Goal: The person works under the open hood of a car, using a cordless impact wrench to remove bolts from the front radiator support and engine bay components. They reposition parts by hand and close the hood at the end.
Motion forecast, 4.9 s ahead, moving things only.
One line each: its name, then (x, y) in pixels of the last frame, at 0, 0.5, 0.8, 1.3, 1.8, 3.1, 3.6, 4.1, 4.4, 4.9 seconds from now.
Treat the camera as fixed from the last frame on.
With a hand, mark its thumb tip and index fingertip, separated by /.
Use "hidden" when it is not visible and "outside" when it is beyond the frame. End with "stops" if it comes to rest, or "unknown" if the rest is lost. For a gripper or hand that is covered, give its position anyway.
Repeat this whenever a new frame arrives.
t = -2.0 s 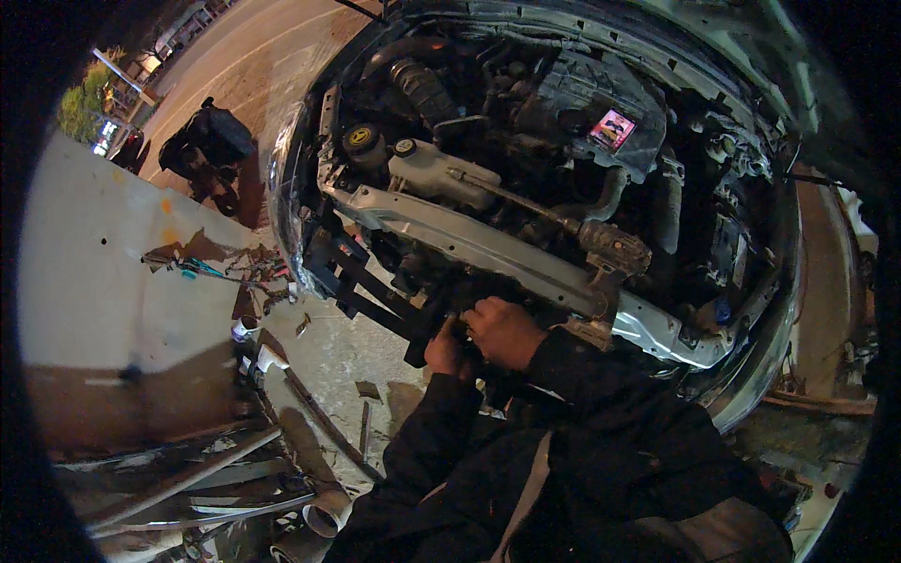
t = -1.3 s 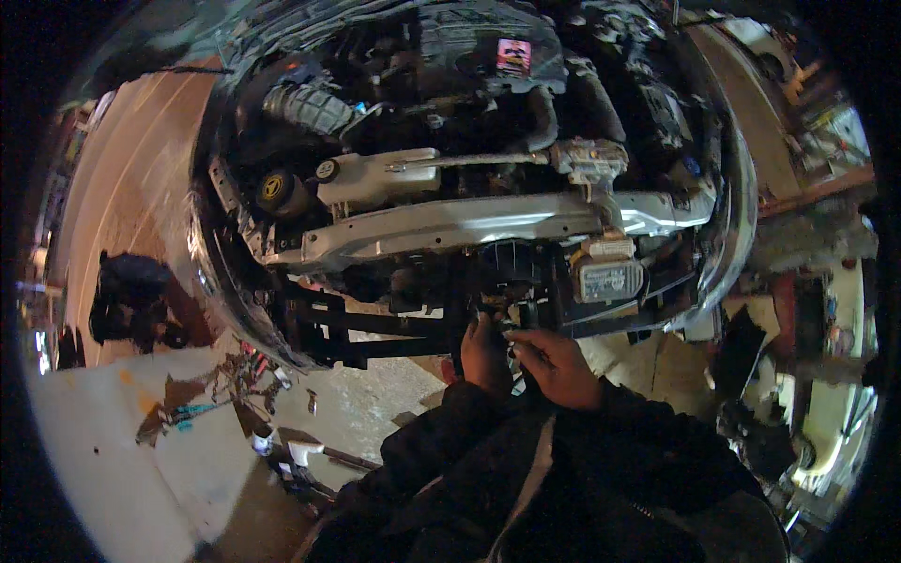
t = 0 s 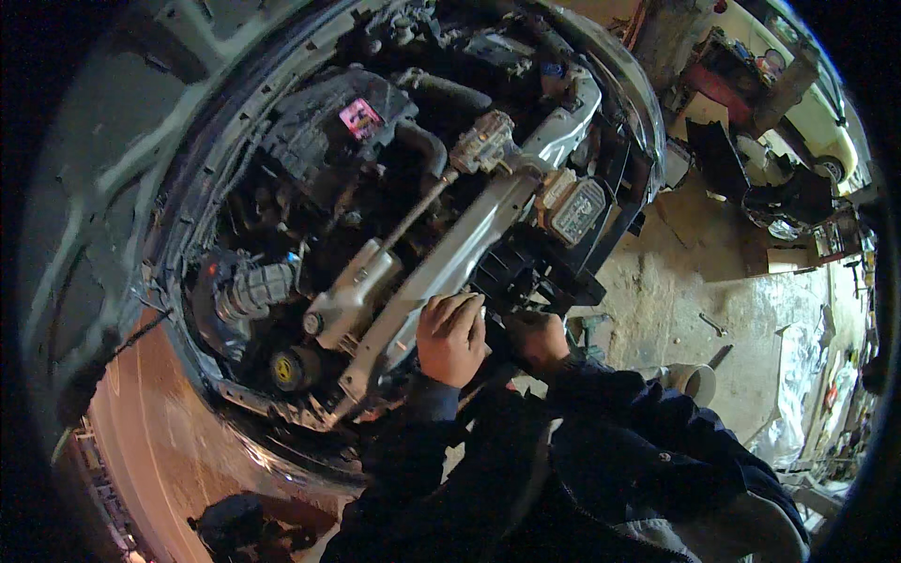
left hand: (477, 312)/(479, 297) (421, 221)/(419, 206) (385, 162)/(367, 128) (383, 134)/(352, 109) (388, 237)/(363, 208) (473, 288)/(463, 266) (495, 308)/(487, 258) (510, 310)/(500, 252) (512, 308)/(504, 257) (511, 309)/(503, 260)
right hand: (507, 327)/(498, 318) (517, 321)/(519, 326) (510, 329)/(507, 331) stops

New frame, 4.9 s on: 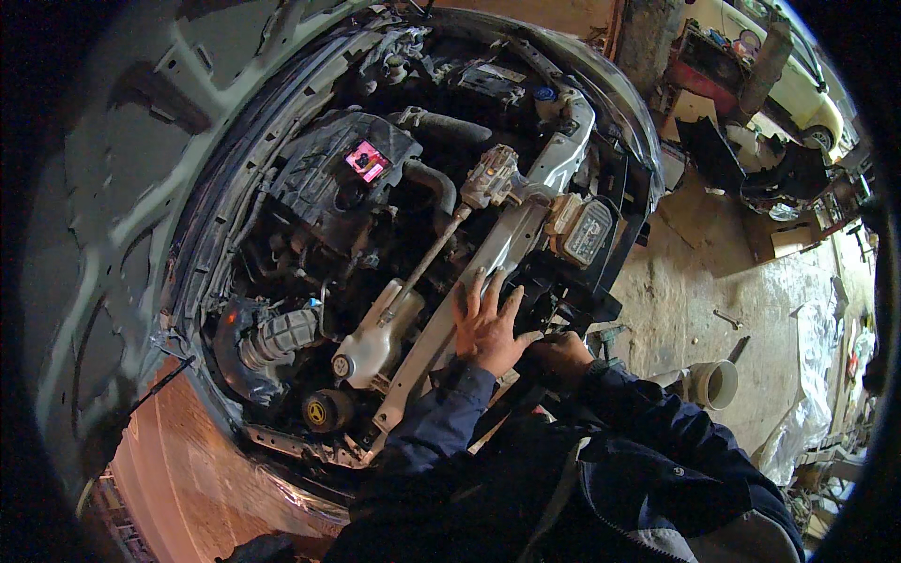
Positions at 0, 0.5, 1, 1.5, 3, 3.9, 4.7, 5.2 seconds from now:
cordless impact wrench with long extension: (491, 177) (491, 177) (491, 177) (491, 177) (493, 171) (701, 416) (716, 453) (692, 396)
left hand: (533, 333)/(521, 287) (535, 334)/(521, 287) (537, 333)/(521, 287) (537, 334)/(521, 288) (488, 384)/(475, 371) (582, 362)/(572, 358) (350, 166)/(325, 150) (556, 372)/(567, 370)
right hand: (529, 346)/(528, 352) (531, 351)/(534, 352) (543, 354)/(531, 344) (540, 360)/(530, 349) (532, 202)/(531, 178) (678, 421)/(688, 402) (669, 431)/(679, 409) (658, 420)/(662, 397)

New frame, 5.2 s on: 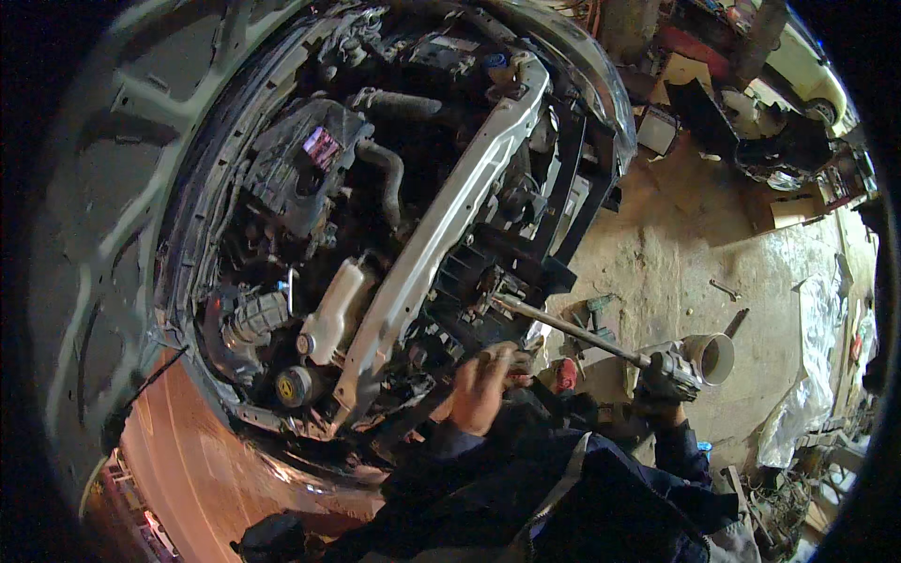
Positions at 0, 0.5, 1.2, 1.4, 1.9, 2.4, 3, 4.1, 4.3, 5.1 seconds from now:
cordless impact wrench with long extension: (670, 374) (634, 380) (623, 390) (616, 395) (615, 401) (610, 409) (607, 410) (606, 411) (609, 407) (608, 403)
left hand: (503, 347)/(519, 344) (530, 340)/(536, 343) (537, 350)/(528, 343) (535, 355)/(526, 343) (556, 376)/(544, 344) (569, 388)/(557, 365) (563, 385)/(546, 359) (555, 368)/(538, 351) stops
right hand: (635, 398)/(639, 374) (611, 401)/(606, 384) (600, 404)/(593, 384) (595, 403)/(588, 382) (579, 396)/(580, 383) (582, 418)/(580, 397) (570, 407)/(569, 383) (575, 411)/(569, 382) (573, 410)/(569, 381) (577, 409)/(577, 394)

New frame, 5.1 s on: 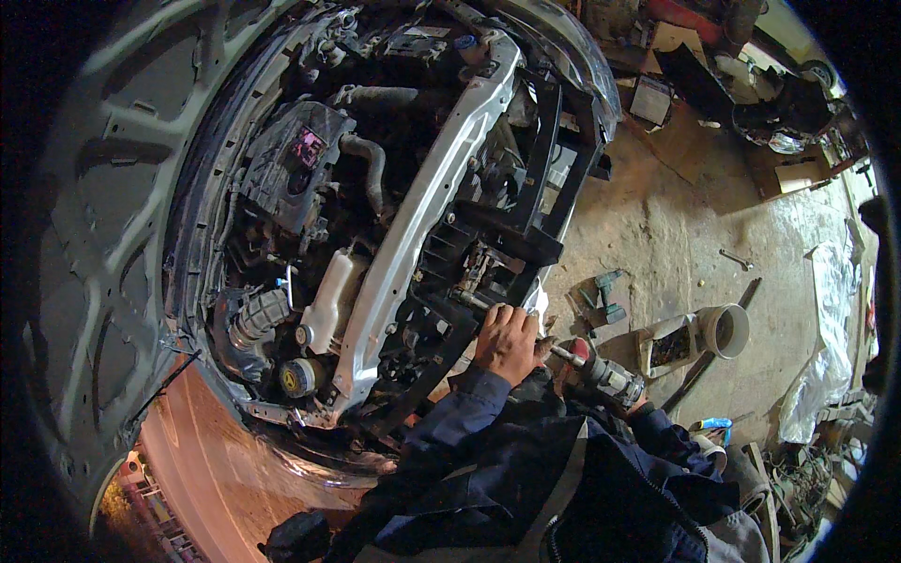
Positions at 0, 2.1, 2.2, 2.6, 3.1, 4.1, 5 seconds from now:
left hand: (551, 341)/(531, 323) (381, 290)/(357, 280) stops
right hand: (581, 387)/(580, 372) (605, 374)/(598, 360) (605, 374)/(599, 360) (603, 381)/(603, 361) (605, 380)/(604, 356) (605, 376)/(600, 356) (602, 382)/(608, 363)

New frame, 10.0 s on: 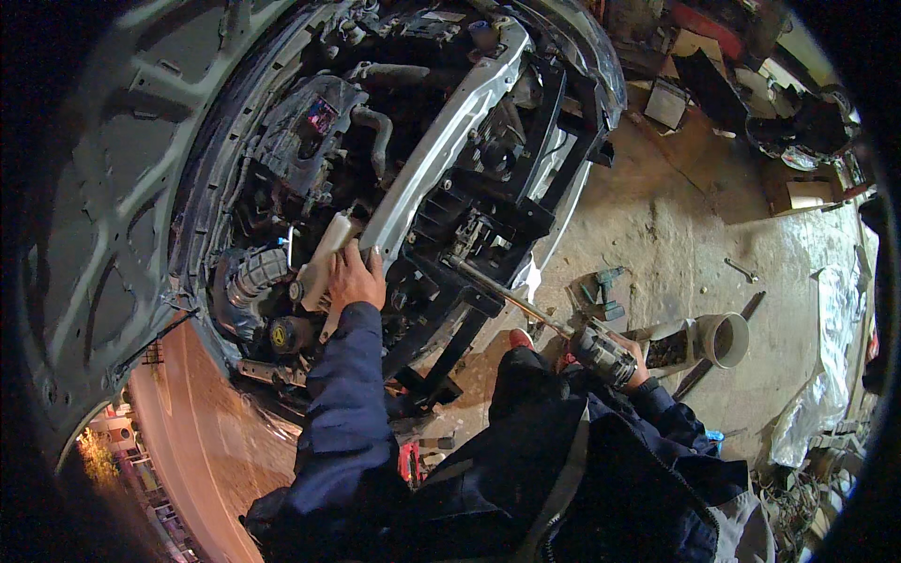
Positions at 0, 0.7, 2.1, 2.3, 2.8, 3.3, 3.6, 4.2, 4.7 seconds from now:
cordless impact wrench with long extension: (601, 353) (601, 362) (627, 345) (627, 342) (618, 342) (615, 343) stops
right hand: (596, 361)/(593, 342) (592, 368)/(588, 348) (615, 366)/(613, 348) (615, 362)/(613, 344) (605, 350)/(599, 334) stops

